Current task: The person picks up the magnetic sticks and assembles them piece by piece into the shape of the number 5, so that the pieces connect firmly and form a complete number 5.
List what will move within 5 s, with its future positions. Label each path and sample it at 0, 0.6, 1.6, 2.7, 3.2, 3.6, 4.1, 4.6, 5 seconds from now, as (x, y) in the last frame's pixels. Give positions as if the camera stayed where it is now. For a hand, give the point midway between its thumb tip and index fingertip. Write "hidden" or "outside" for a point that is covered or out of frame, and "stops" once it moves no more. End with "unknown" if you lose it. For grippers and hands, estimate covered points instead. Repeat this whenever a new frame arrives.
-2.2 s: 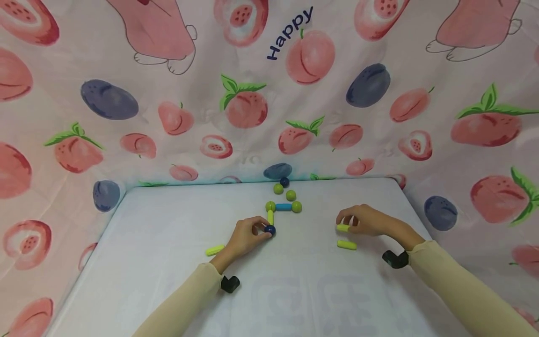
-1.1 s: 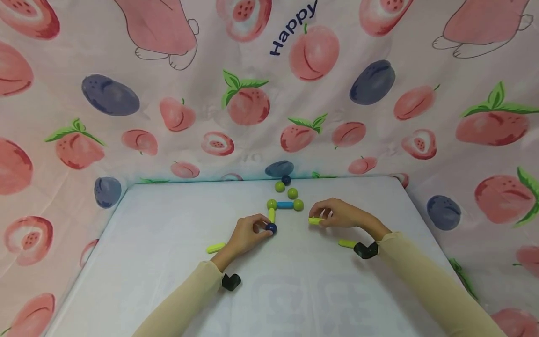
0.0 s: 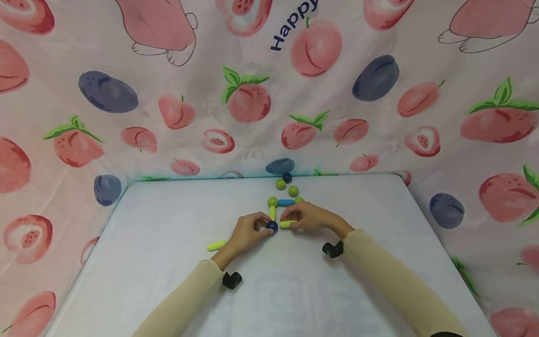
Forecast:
green magnetic ball: (293, 191) (293, 191) (293, 191) (293, 191) (293, 191) (294, 191) (297, 189) (301, 199) (305, 214)
right hand: (287, 224) (286, 225) (298, 212) (294, 189) (291, 192) (292, 192) (295, 191) (301, 200) (305, 214)

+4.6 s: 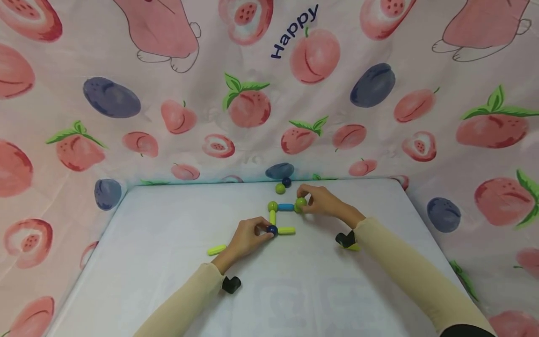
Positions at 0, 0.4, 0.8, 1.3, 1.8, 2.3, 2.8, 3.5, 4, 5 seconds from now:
green magnetic ball: (301, 202) (304, 218) (303, 226) (303, 229) (303, 229) (304, 229) (304, 223) stops
right hand: (301, 204) (304, 218) (304, 227) (304, 229) (304, 228) (304, 228) (304, 224) (305, 223) (319, 228) (344, 244)

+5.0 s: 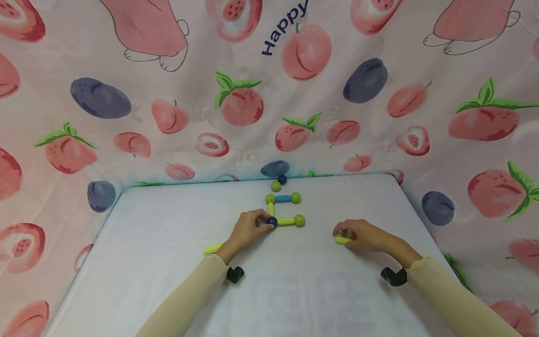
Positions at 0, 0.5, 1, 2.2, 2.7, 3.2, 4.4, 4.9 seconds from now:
yellow-green magnetic stick: (344, 241) (343, 239) (345, 236) (325, 233) (313, 235) (306, 235) stops
right hand: (340, 240) (340, 240) (342, 236) (324, 233) (311, 234) (305, 233) (302, 232) (300, 233)

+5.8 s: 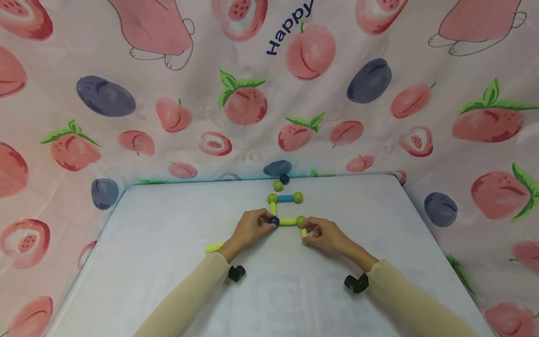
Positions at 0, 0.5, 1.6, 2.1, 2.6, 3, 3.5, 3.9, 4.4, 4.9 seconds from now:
right hand: (303, 234) (307, 230) (294, 191) (287, 182) (284, 179) (285, 179) (286, 180) (287, 181) (290, 182) (293, 185)

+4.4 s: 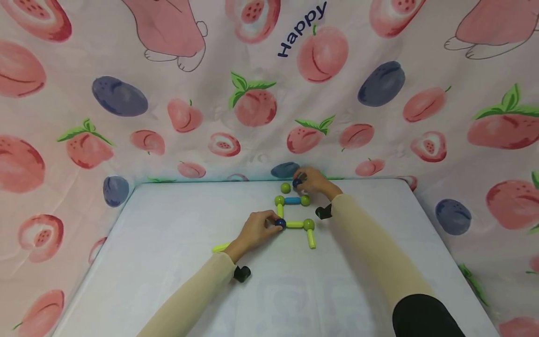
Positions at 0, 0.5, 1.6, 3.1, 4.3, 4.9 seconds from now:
dark blue magnetic ball: (297, 183) (301, 187) (315, 218) (319, 250) stops
left hand: (282, 223) (283, 222) (283, 222) (283, 222) (306, 227) (315, 236)
right hand: (297, 184) (301, 188) (317, 219) (320, 251) stops

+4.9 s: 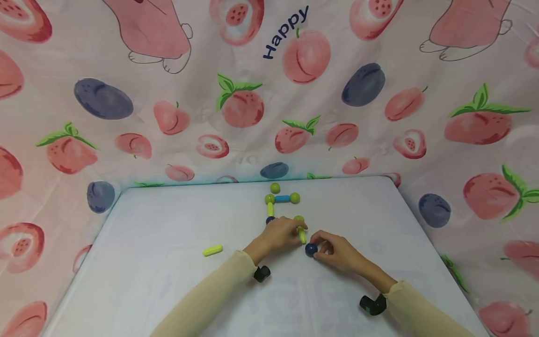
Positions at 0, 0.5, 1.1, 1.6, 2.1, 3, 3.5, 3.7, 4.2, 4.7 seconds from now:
left hand: (305, 234) (306, 238) (307, 235) (305, 232) (305, 233) (301, 232) (278, 231) (263, 233) (233, 239) (219, 248)

